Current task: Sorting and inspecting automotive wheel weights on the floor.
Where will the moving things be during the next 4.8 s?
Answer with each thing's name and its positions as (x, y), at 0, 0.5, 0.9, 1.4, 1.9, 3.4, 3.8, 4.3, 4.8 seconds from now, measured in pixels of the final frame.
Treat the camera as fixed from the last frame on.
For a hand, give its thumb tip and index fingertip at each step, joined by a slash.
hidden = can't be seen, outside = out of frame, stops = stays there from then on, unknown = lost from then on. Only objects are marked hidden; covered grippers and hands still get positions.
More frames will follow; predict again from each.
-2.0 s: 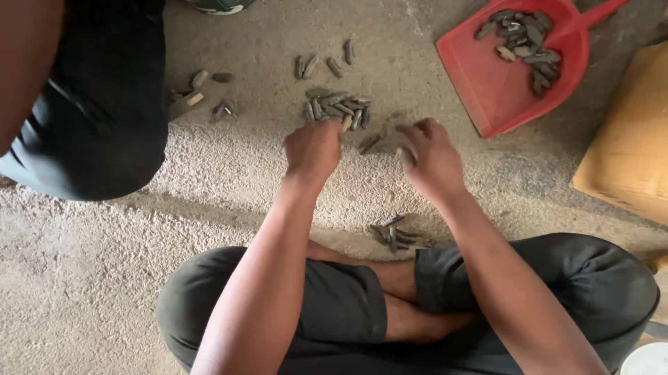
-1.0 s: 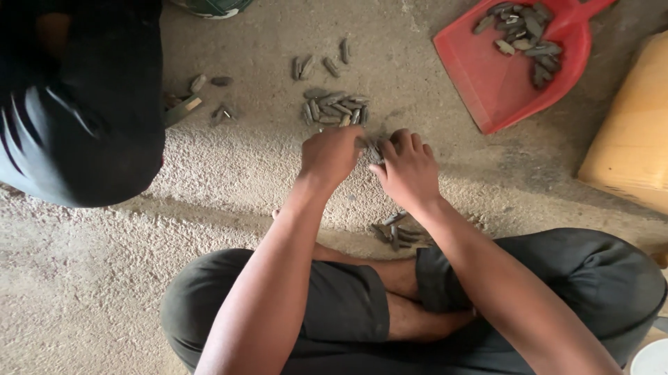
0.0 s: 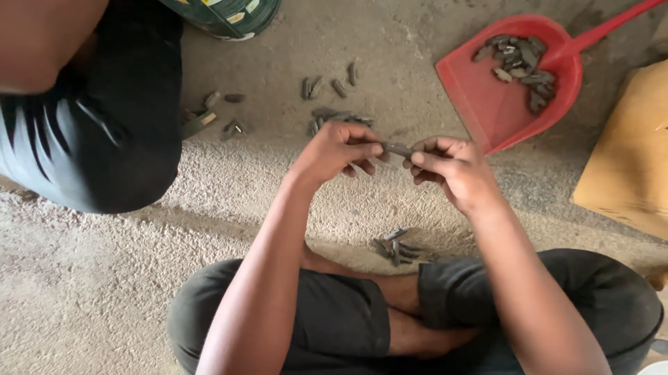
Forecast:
dark grey wheel weight: (397, 150) (432, 170) (431, 177) (430, 177) (486, 163) hidden hidden hidden hidden
grey wheel weight: hidden hidden hidden hidden hidden hidden (390, 155) (410, 158) (412, 158)
left hand: (379, 148)/(383, 148) (400, 164)/(409, 165) (404, 172)/(412, 170) (403, 170)/(412, 170) (375, 162)/(376, 166) (336, 156)/(343, 153) (388, 158)/(394, 153) (396, 153)/(406, 143) (395, 151)/(402, 146)
right hand: (419, 155)/(415, 154) (462, 181)/(453, 175) (467, 187)/(456, 179) (464, 185)/(457, 177) (503, 151)/(496, 159) (517, 130)/(506, 136) (431, 159)/(423, 156) (425, 164)/(425, 159) (438, 162)/(430, 159)

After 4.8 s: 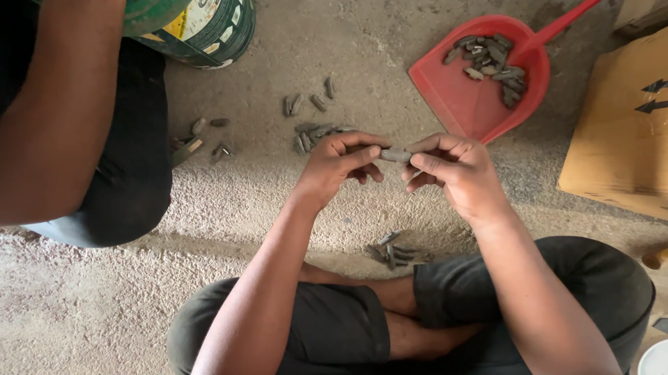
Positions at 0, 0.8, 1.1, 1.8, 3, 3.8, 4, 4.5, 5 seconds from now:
silvery wheel weight: hidden (321, 174) (321, 174) (354, 162) (373, 155) (377, 158) (385, 161) (411, 184) (420, 195)
left hand: (376, 150)/(385, 145) (318, 159)/(318, 157) (308, 161)/(308, 159) (350, 164)/(349, 156) (359, 149)/(363, 157) (359, 154)/(366, 159) (362, 156)/(371, 162) (378, 177)/(387, 182) (380, 188)/(393, 193)
right hand: (419, 157)/(411, 154) (443, 133)/(448, 121) (404, 145)/(400, 140) (391, 155)/(385, 152) (393, 151)/(384, 154) (400, 153)/(385, 151) (411, 157)/(393, 154) (442, 179)/(410, 171) (450, 193)/(415, 180)

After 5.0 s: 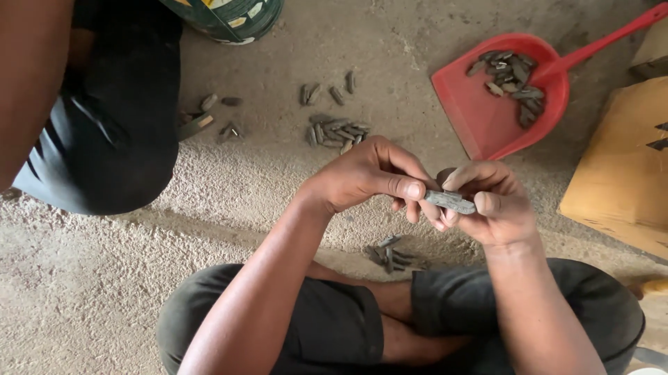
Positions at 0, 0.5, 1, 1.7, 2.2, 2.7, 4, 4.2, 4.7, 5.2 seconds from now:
silvery wheel weight: (450, 202) (400, 231) (393, 241) stops
grey wheel weight: hidden hidden hidden (366, 142) (427, 152) (448, 167) hidden hidden hidden hidden
dusty grey wheel weight: hidden hidden hidden hidden hidden hidden hidden (369, 150) (394, 150) (421, 161)
left hand: (422, 191)/(430, 197) (326, 151)/(310, 149) (310, 141)/(312, 120) (363, 147)/(363, 136) (419, 159)/(412, 143) (419, 163)/(427, 160) (330, 150)/(329, 144) (368, 157)/(367, 148) (381, 150)/(389, 141) (399, 149)/(403, 147)
right hand: (489, 203)/(454, 187) (405, 233)/(399, 219) (400, 202)/(404, 178) (400, 181)/(398, 165) (451, 162)/(441, 161) (477, 174)/(473, 183) (403, 159)/(393, 159) (405, 156)/(393, 152) (414, 153)/(406, 148) (448, 172)/(435, 156)

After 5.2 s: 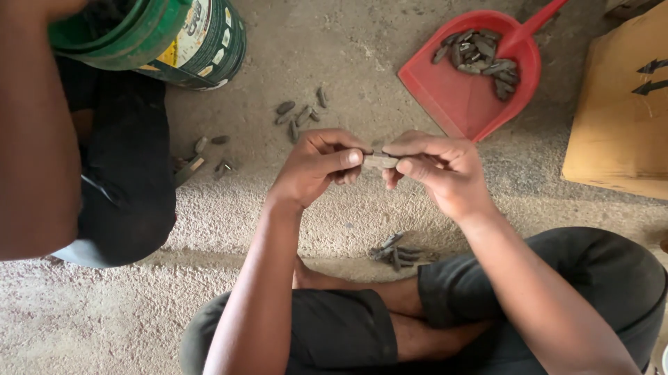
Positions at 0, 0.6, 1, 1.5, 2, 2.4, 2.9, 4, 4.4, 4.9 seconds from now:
dusty grey wheel weight: (380, 161) (381, 167) (406, 140) hidden hidden hidden hidden hidden hidden hidden
dusty grey wheel weight: hidden hidden hidden hidden hidden (367, 162) (388, 164) (481, 80) stops
left hand: (359, 154)/(365, 151) (364, 159)/(368, 158) (306, 135)/(301, 133) (311, 155)/(310, 144) (332, 145)/(329, 129) (366, 159)/(363, 163) (353, 147)/(350, 159) (306, 147)/(305, 146) (323, 153)/(315, 135) (358, 143)/(361, 143)
right hand: (402, 167)/(388, 154) (402, 174)/(383, 162) (423, 132)/(419, 130) (407, 154)/(402, 151) (403, 150)/(394, 148) (373, 166)/(371, 156) (406, 166)/(386, 153) (485, 111)/(477, 95) (427, 132)/(416, 118) (433, 129)/(427, 123)

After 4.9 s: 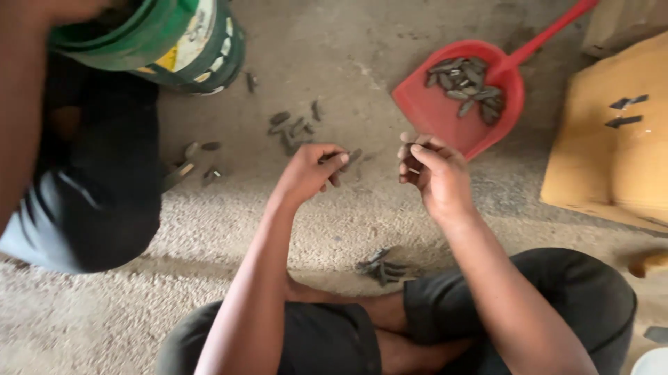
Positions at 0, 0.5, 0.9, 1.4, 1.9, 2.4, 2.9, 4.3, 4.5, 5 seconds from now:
dark grey wheel weight: (351, 159) (397, 180) (405, 205) (402, 192) (391, 184) (420, 165) hidden hidden hidden hidden
beige wheel weight: (321, 172) (321, 172) (321, 172) (321, 172) (321, 172) (321, 172) (361, 167) (467, 99) (464, 105) (464, 105)
left hand: (345, 157)/(348, 158) (389, 180)/(395, 182) (389, 205)/(400, 199) (389, 191)/(394, 187) (319, 158)/(315, 157) (320, 176)/(315, 174) (353, 174)/(351, 172) (322, 156)/(316, 146) (334, 176)/(321, 171) (352, 164)/(352, 169)
right hand: (417, 148)/(412, 143) (421, 174)/(408, 169) (430, 207)/(418, 198) (418, 195)/(412, 181) (405, 177)/(404, 181) (425, 149)/(424, 141) (396, 163)/(393, 148) (444, 132)/(434, 133) (400, 154)/(394, 150) (389, 161)/(382, 155)

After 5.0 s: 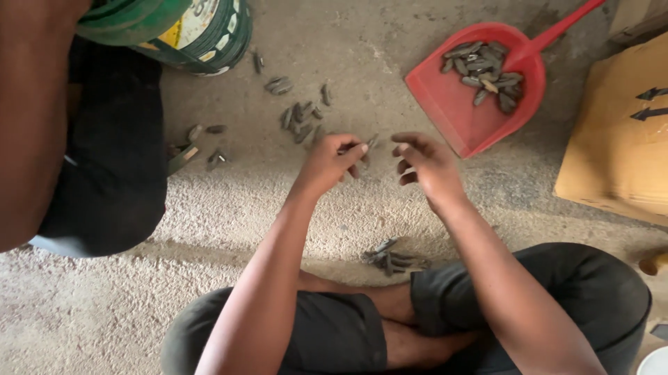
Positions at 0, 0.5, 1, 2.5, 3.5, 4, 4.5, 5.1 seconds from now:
grey wheel weight with clip: (371, 144) (382, 158) (383, 155) hidden hidden hidden hidden hidden
short grey wheel weight: hidden hidden hidden (378, 161) (385, 155) (452, 89) stops
left hand: (363, 149)/(363, 154) (368, 148)/(371, 151) (369, 145)/(371, 151) (380, 169)/(380, 165) (368, 148)/(369, 155) (305, 129)/(301, 125) (316, 153)/(317, 137) (320, 149)/(312, 144)
right hand: (403, 147)/(395, 140) (391, 154)/(385, 151) (403, 151)/(389, 144) (384, 160)/(380, 153) (405, 151)/(381, 146) (434, 136)/(438, 116) (417, 141)/(414, 121) (412, 142)/(407, 124)

